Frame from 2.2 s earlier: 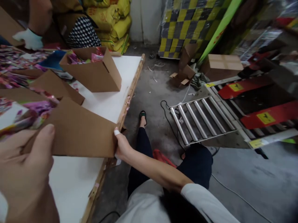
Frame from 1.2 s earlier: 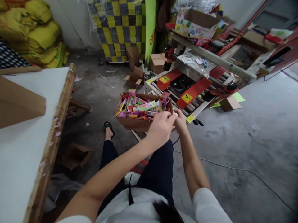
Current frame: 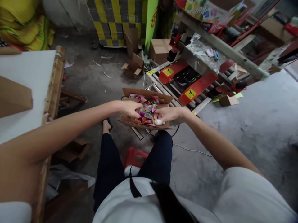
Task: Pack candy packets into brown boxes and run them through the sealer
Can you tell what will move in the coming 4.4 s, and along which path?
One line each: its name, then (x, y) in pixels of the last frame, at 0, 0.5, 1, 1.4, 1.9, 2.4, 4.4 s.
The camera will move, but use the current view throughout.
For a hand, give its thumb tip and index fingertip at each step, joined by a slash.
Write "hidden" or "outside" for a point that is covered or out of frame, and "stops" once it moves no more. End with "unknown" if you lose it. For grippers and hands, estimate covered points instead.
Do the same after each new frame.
brown cardboard box of candy packets: (147, 110) (146, 110) (146, 109) (147, 107) (144, 112) (147, 114) (164, 88)
brown cardboard box of candy packets: (13, 98) (13, 98) (13, 98) (13, 98) (13, 98) (13, 98) outside
left hand: (137, 116)/(138, 113) (145, 104)/(140, 109) (142, 111)/(142, 97) (144, 109)/(142, 108) (142, 106)/(135, 88) (141, 127)/(141, 101) outside
right hand: (152, 127)/(157, 122) (158, 121)/(161, 118) (154, 104)/(151, 100) (150, 104)/(149, 106) (148, 108)/(153, 94) (154, 116)/(151, 107) (132, 119)/(132, 116)

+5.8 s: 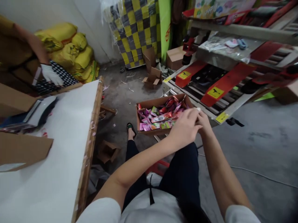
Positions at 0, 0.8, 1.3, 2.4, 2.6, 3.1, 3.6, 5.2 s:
brown cardboard box of candy packets: (163, 116) (163, 116) (160, 116) (159, 115) (160, 116) (159, 114) (160, 118) (177, 88)
brown cardboard box of candy packets: (13, 102) (13, 102) (13, 102) (13, 102) (13, 102) (13, 102) (13, 102) (36, 100)
left hand: (196, 122)/(198, 111) (122, 113)/(122, 95) (161, 124)/(165, 111) (159, 117)/(163, 107) (160, 117)/(163, 107) (159, 115)/(159, 108) (160, 114)/(151, 103) (61, 106)/(48, 99)

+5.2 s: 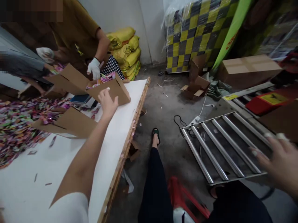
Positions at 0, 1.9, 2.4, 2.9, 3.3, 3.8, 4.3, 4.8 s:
brown cardboard box of candy packets: (110, 92) (275, 172) outside (261, 162) (279, 173) (269, 173) (254, 156) (267, 172)
left hand: (118, 99)/(111, 90) (278, 185)/(271, 183) (211, 154)/(202, 143) (222, 169)/(216, 153) (239, 167)/(223, 155) (217, 152)/(221, 137) (229, 149)/(222, 143) (228, 147)/(223, 137)

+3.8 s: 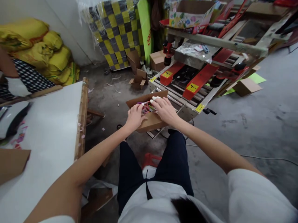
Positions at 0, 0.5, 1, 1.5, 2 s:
brown cardboard box of candy packets: (149, 112) (149, 110) (148, 112) (153, 117) (161, 99)
left hand: (145, 117)/(144, 106) (149, 112)/(149, 111) (149, 111)/(147, 107) (148, 131)/(143, 108) (157, 114)/(150, 100)
right hand: (157, 109)/(151, 102) (153, 109)/(154, 112) (151, 108)/(152, 92) (154, 115)/(155, 111) (151, 117)/(153, 104)

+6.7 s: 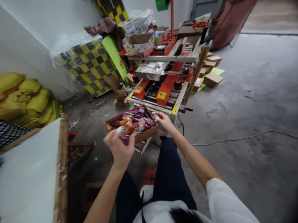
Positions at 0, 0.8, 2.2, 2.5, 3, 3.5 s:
brown cardboard box of candy packets: (132, 125) (129, 126) (131, 128) (132, 130) stops
left hand: (132, 133)/(120, 126) (126, 136)/(127, 132) (132, 125)/(133, 129) (130, 129)/(132, 128) (131, 143)/(125, 120) (127, 144)/(125, 119)
right hand: (152, 116)/(151, 114) (140, 129)/(140, 126) (126, 114)/(124, 107) (136, 129)/(131, 124) (133, 128)/(129, 124) (128, 129)/(129, 128)

